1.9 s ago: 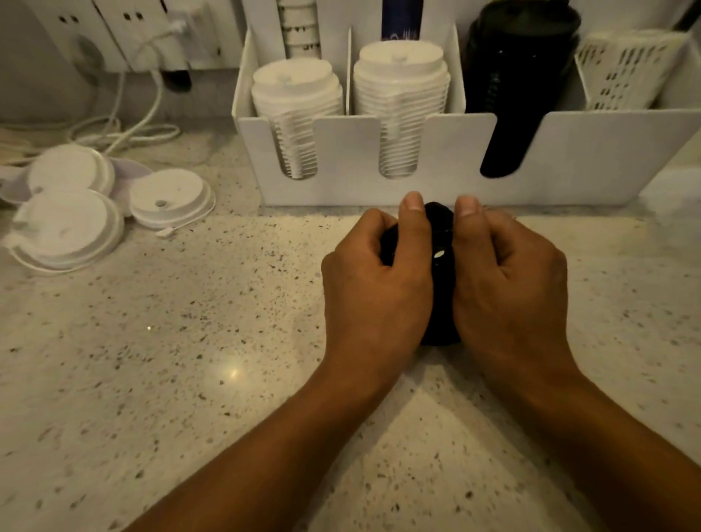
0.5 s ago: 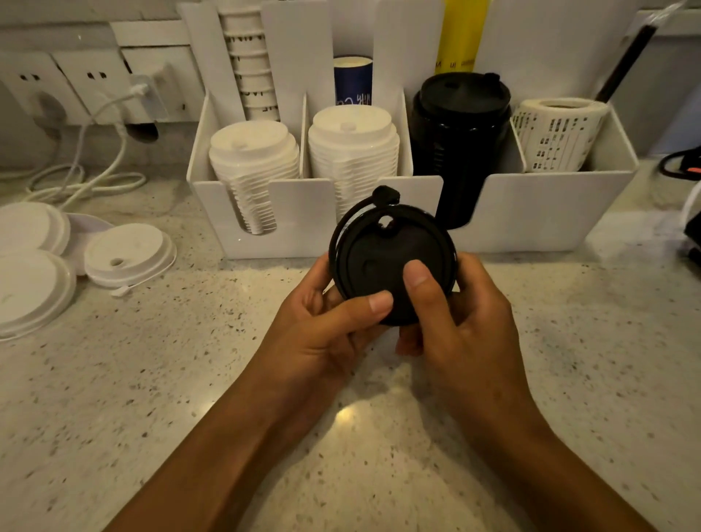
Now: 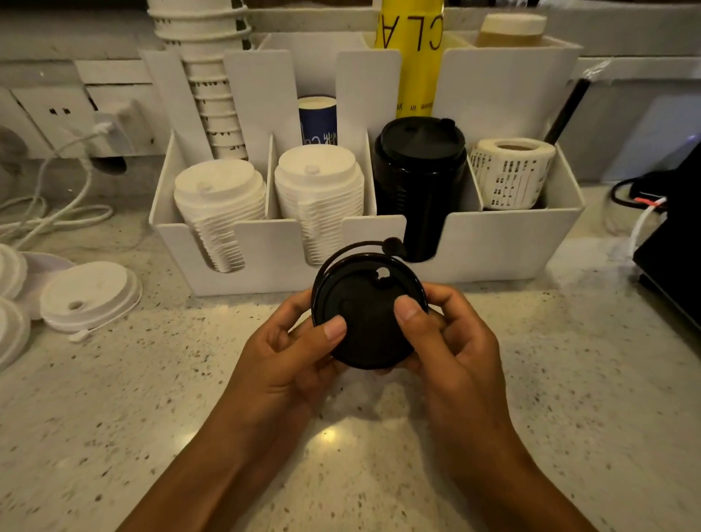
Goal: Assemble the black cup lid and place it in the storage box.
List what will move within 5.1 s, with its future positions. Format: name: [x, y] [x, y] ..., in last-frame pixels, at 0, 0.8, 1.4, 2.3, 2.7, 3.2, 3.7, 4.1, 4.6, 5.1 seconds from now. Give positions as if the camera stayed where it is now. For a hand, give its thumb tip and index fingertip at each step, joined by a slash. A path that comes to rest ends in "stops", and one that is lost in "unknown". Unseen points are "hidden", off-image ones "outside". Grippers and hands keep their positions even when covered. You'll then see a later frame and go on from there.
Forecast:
black cup lid: [369, 310] [345, 322] [367, 232] [433, 112] [430, 122] [448, 125] [442, 125] [440, 120] [459, 138] [422, 133]
left hand: [355, 335]/[350, 287] [390, 365]/[309, 261] [435, 281]/[337, 156] [480, 136]/[416, 76] [469, 152]/[418, 101] [499, 116]/[422, 115] [476, 104]/[426, 117] [464, 93]/[427, 123] [461, 97]/[423, 128] [557, 75]/[454, 57]
right hand: [403, 306]/[395, 288] [361, 349]/[372, 299] [433, 305]/[498, 284] [432, 300]/[506, 278] [431, 302]/[502, 279] [431, 306]/[499, 285] [428, 307]/[498, 286] [420, 317]/[485, 304] [475, 382]/[512, 319] outside

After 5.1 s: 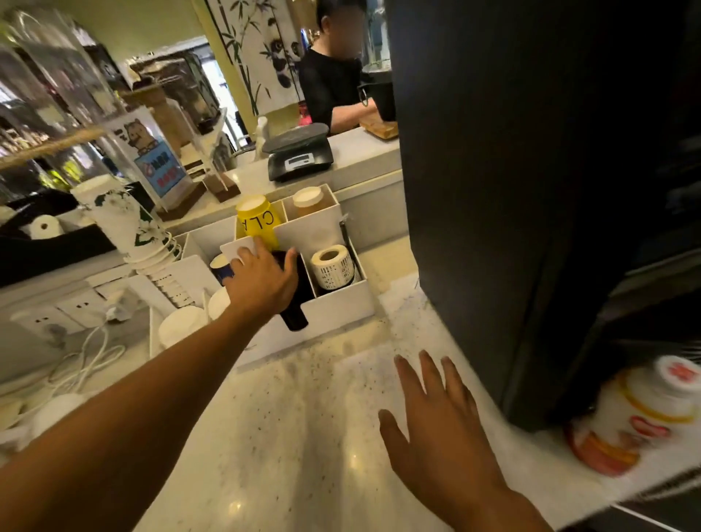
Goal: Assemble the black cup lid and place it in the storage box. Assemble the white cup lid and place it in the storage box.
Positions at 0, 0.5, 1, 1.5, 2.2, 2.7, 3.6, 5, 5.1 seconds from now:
white cup lid: [73, 449] [73, 449] [73, 449] [73, 449] [73, 449] [67, 460] [62, 507] [257, 438] [263, 443]
left hand: [298, 257]/[265, 249] outside outside outside [24, 483]/[42, 490] [31, 493]/[42, 499] [37, 469]/[80, 458] [277, 455]/[241, 419] [279, 456]/[249, 432]
right hand: [375, 401]/[401, 343] outside/[317, 434] outside/[55, 519] outside/[8, 458] [41, 472]/[67, 427] [34, 472]/[65, 427] [56, 462]/[60, 463] [264, 420]/[272, 400] [255, 444]/[276, 407]

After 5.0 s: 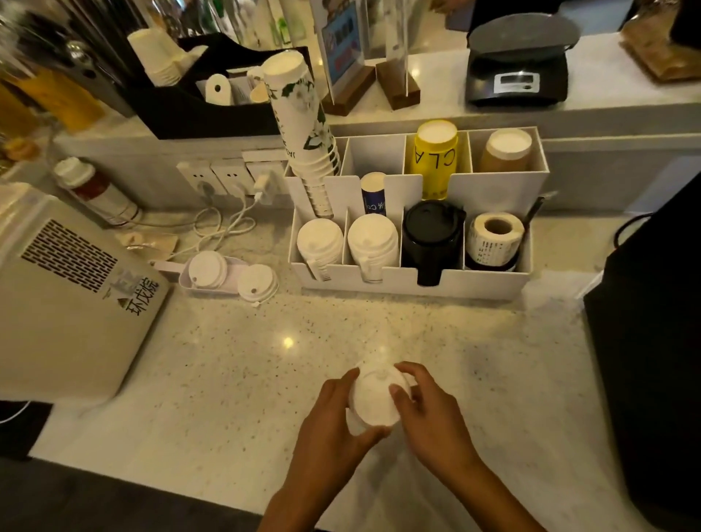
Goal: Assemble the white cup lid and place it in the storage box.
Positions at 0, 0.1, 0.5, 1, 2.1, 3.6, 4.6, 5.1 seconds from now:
white cup lid: [378, 396] [378, 395] [371, 405] hidden hidden [322, 387] hidden hidden
white cup lid: [256, 282] [256, 282] [256, 282] [256, 282] [241, 280] [264, 384] [343, 390] [361, 393]
left hand: [397, 427]/[365, 368] [391, 417]/[363, 373] [382, 429]/[359, 378] [313, 390]/[290, 340] [240, 304]/[235, 294] [267, 388]/[277, 378] [340, 378]/[347, 367] [356, 384]/[357, 374]
right hand: [387, 382]/[393, 361] [372, 396]/[392, 363] [368, 416]/[392, 377] [322, 358]/[344, 328] [228, 290]/[250, 262] [240, 404]/[288, 359] [322, 403]/[372, 381] [345, 408]/[386, 392]

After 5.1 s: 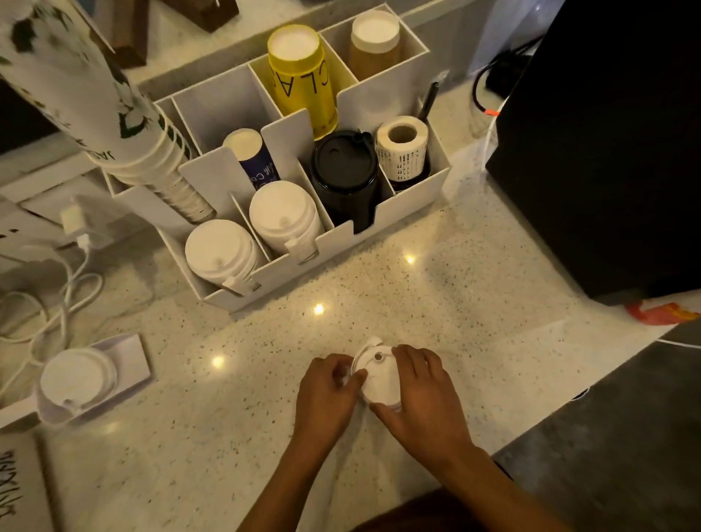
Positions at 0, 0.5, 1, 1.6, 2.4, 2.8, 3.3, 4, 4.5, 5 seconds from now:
white cup lid: [378, 374] [377, 377] [381, 385] [381, 371] [379, 376] [351, 406] stops
white cup lid: [77, 377] [77, 377] [77, 377] [77, 377] [77, 377] [77, 377] [77, 377] [76, 378] [90, 369] [120, 397]
left hand: [361, 369]/[354, 358] [362, 370]/[351, 360] [363, 373]/[350, 358] [381, 379]/[360, 341] [380, 377]/[359, 344] [375, 370]/[329, 341] [165, 456]/[127, 443] [64, 410]/[8, 407] [101, 379]/[39, 378] [92, 468]/[52, 463]
right hand: [370, 398]/[393, 354] [372, 402]/[390, 342] [377, 404]/[387, 341] [389, 335]/[392, 301] [386, 335]/[390, 303] [362, 339]/[360, 305] [203, 454]/[194, 420] [84, 365]/[101, 342] [77, 372]/[91, 353] [115, 431]/[106, 428]

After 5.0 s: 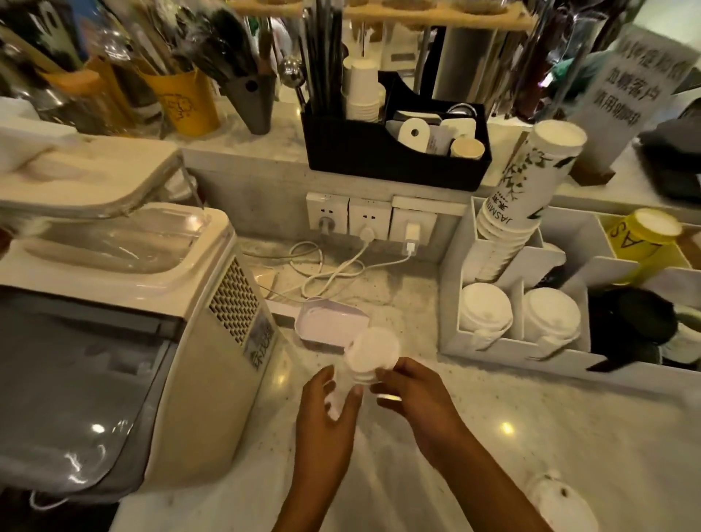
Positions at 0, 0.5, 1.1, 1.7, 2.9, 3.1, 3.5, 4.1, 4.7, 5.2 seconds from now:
white cup lid: [372, 352] [397, 477] [408, 496] outside [547, 516] [548, 514] [565, 524] outside outside [636, 502]
left hand: [358, 384]/[339, 361] [381, 495]/[384, 477] [403, 511]/[403, 483] outside [550, 497]/[538, 476] [549, 497]/[536, 476] [568, 508]/[553, 498] outside outside outside/[642, 479]
right hand: [379, 372]/[373, 366] outside/[389, 521] [465, 524]/[460, 511] outside/[546, 523] [552, 530]/[584, 512] [551, 530]/[580, 511] outside/[595, 504] [658, 498]/outside [681, 490]/[649, 531] outside/[670, 500]

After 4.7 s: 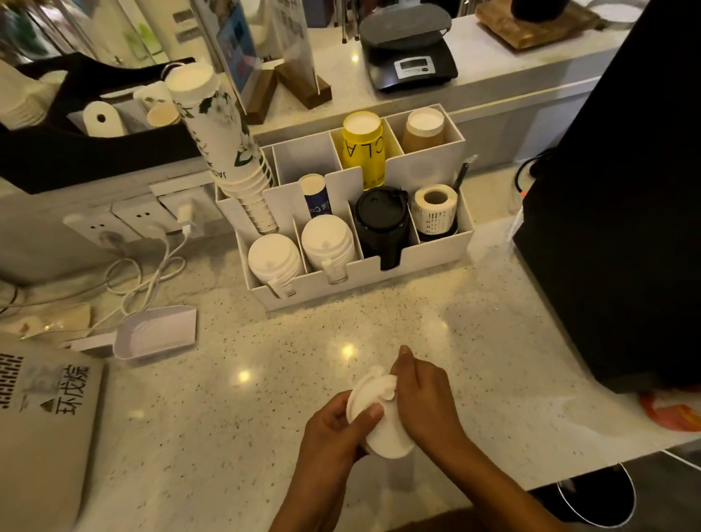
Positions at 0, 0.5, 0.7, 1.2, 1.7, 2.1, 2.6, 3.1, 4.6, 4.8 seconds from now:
white cup lid: [382, 417] [374, 370] [372, 384] [362, 368] [367, 354] [360, 345] [328, 277] [328, 226] stops
left hand: [394, 417]/[384, 393] [364, 389]/[355, 355] [349, 386]/[354, 356] [338, 381]/[339, 363] [395, 395]/[348, 329] [388, 365]/[337, 310] [359, 293]/[300, 237] [349, 240]/[312, 193] [333, 243]/[331, 223] [340, 243]/[337, 219]
right hand: [406, 344]/[391, 387] [383, 353]/[380, 361] [386, 365]/[368, 365] [374, 365]/[363, 364] [376, 357]/[365, 367] [364, 353]/[352, 362] [381, 297]/[368, 300] [394, 317]/[415, 292] stops

